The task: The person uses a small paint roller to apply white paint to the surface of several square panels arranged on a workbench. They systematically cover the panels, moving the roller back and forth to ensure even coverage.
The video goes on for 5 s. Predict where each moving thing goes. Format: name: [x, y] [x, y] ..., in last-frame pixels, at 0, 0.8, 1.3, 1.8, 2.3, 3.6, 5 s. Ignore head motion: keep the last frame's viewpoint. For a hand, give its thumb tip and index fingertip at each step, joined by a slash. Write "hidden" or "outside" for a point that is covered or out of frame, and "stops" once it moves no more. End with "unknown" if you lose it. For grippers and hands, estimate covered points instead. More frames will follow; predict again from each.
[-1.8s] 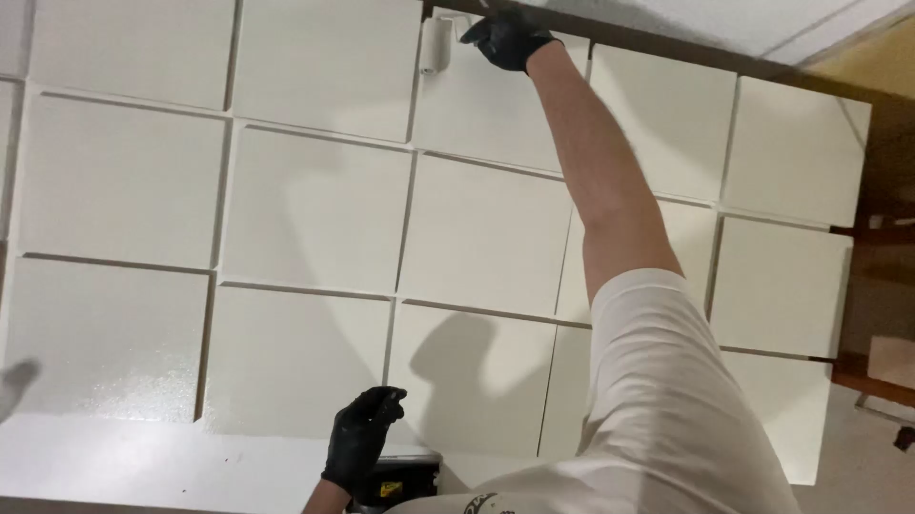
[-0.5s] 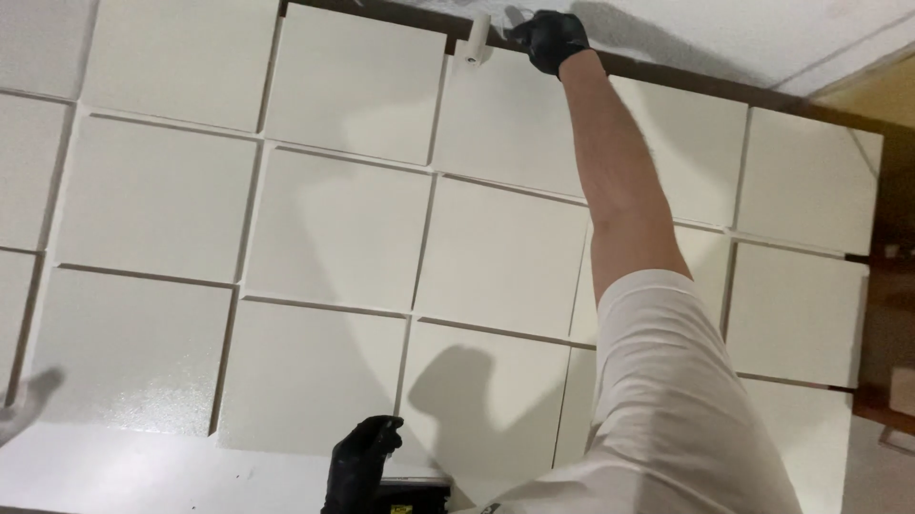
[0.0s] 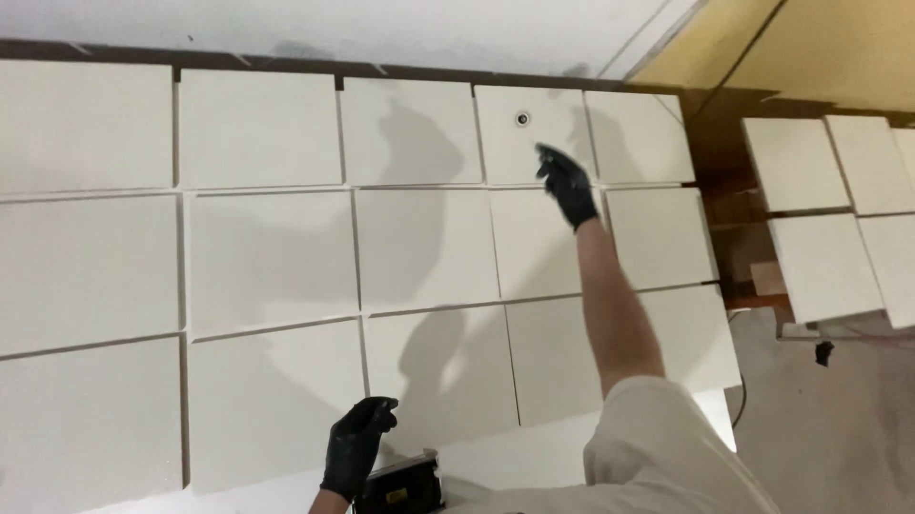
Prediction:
small paint roller: [523, 121] outside outside outside outside [636, 385] [514, 405]
left hand: [382, 410]/[392, 407] outside outside outside outside [597, 430]/[593, 436] [602, 433]/[607, 439]
right hand: [541, 162]/[536, 148] outside outside outside outside [666, 381]/[648, 376] [534, 388]/[538, 387]

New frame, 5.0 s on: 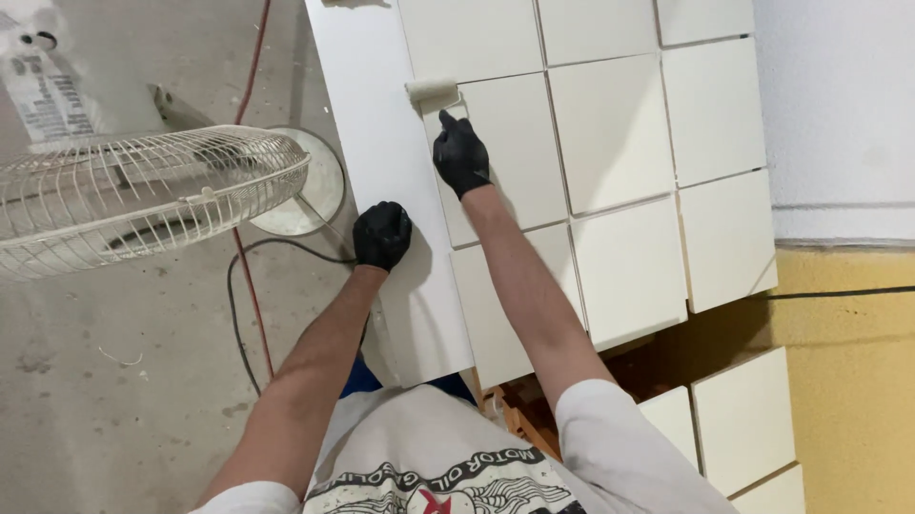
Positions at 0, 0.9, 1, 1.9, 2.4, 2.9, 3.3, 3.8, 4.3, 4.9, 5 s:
small paint roller: [432, 90] [460, 96] [456, 75] [500, 89] [533, 226] [518, 73] [549, 204] [540, 107] [558, 213] [447, 71] [449, 88]
right hand: [451, 118]/[450, 126] [470, 132]/[471, 116] [468, 117]/[468, 102] [504, 133]/[507, 110] [549, 268]/[547, 245] [528, 120]/[527, 98] [561, 240]/[559, 219] [549, 149]/[550, 127] [563, 255]/[563, 232] [456, 110]/[460, 92] [462, 129]/[463, 108]

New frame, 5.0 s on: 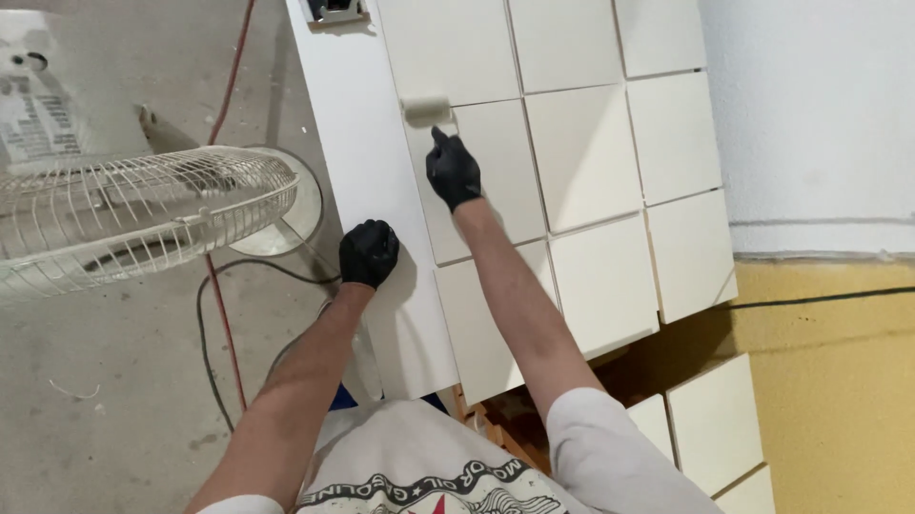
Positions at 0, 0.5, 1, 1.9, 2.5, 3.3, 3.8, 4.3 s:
small paint roller: [425, 109] [482, 349] [461, 279] [499, 311] [529, 365] [530, 333] [546, 318] [548, 307]
left hand: [391, 230]/[384, 241] [388, 227]/[379, 227] [372, 358]/[366, 343] [378, 364]/[381, 358] [405, 368]/[403, 361] [414, 375]/[414, 382] [415, 376]/[419, 385] [413, 342]/[414, 348]
right hand: [437, 148]/[439, 128] [489, 394]/[494, 367] [471, 319]/[470, 299] [520, 341]/[510, 336] [545, 394]/[542, 391] [545, 352]/[542, 338] [562, 346]/[558, 331] [564, 339]/[562, 321]

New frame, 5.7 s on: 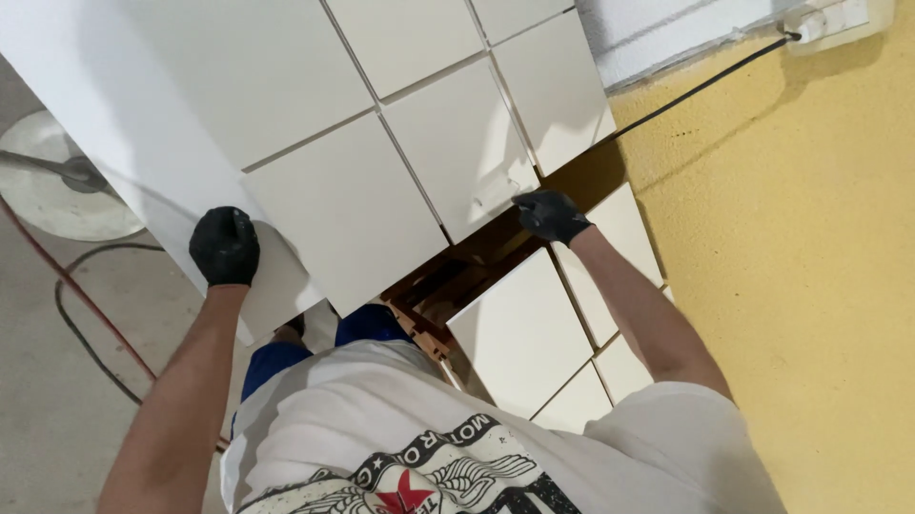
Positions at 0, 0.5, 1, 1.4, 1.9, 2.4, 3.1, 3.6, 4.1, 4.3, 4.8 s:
small paint roller: [493, 190] [461, 137] [511, 178] [459, 69] [532, 173] [489, 91] [550, 134] [535, 117] [555, 100] [528, 36] [586, 132]
left hand: [242, 209]/[239, 225] [235, 208]/[234, 223] [227, 213]/[233, 224] [223, 213]/[229, 223] [227, 211]/[234, 223] [225, 212]/[232, 225] [221, 216]/[227, 230] stops
right hand: [517, 216]/[511, 203] [484, 157]/[481, 151] [532, 191]/[539, 194] [488, 106]/[476, 89] [561, 182]/[553, 179] [520, 122]/[509, 109] [577, 155]/[566, 143] [568, 133]/[557, 126] [581, 120]/[572, 110] [561, 62]/[549, 52] [618, 161]/[609, 151]

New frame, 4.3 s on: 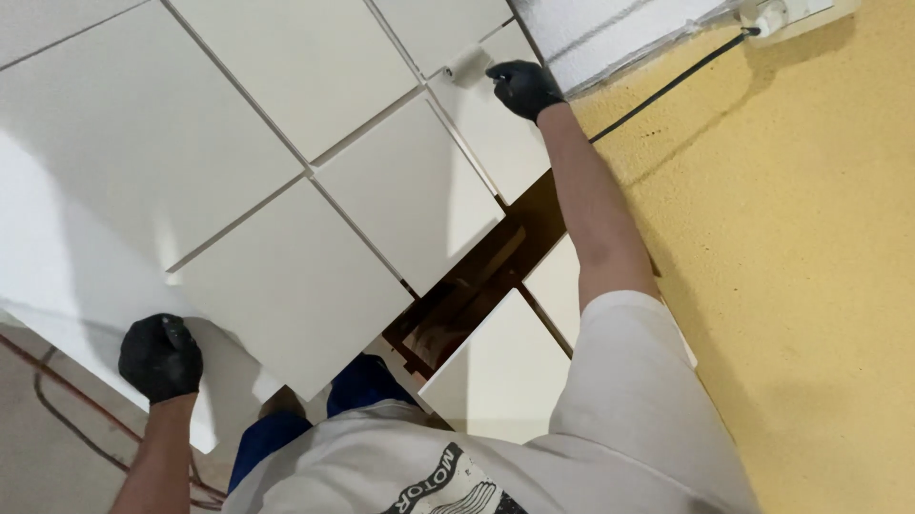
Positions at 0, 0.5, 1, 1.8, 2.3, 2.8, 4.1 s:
small paint roller: [465, 64] [544, 153] [479, 60] [543, 108] [541, 97] [549, 109] outside
left hand: [163, 321]/[176, 331] [162, 321]/[175, 329] [163, 325]/[175, 330] [161, 323]/[173, 329] [164, 325]/[171, 331] [161, 325]/[173, 327] [102, 273]/[117, 287]
right hand: [504, 87]/[490, 77] [582, 179]/[572, 169] [517, 72]/[506, 67] [563, 83]/[562, 89] [565, 86]/[565, 93] [555, 64]/[558, 67] outside

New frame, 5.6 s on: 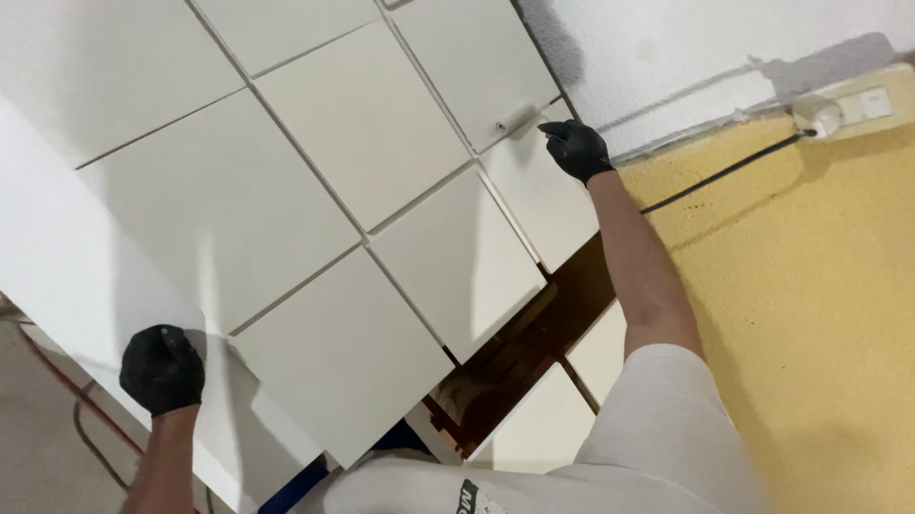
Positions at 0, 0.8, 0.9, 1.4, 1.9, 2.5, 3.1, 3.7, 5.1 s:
small paint roller: [516, 119] [521, 121] [533, 121] [486, 10] [541, 104] [549, 99] [557, 95] [450, 126] [344, 8]
left hand: [161, 329]/[170, 339] [162, 334]/[168, 343] [161, 333]/[166, 344] [163, 330]/[172, 339] [164, 338]/[166, 341] [162, 334]/[175, 350] [162, 336]/[166, 345] [175, 330]/[183, 337] [182, 323]/[193, 333]
right hand: [551, 137]/[540, 124] [553, 144]/[543, 127] [567, 144]/[555, 127] [507, 20]/[503, 12] [574, 126]/[562, 111] [522, 12]/[515, 2] [585, 122]/[575, 114] [480, 153]/[473, 140] [379, 54]/[371, 35]

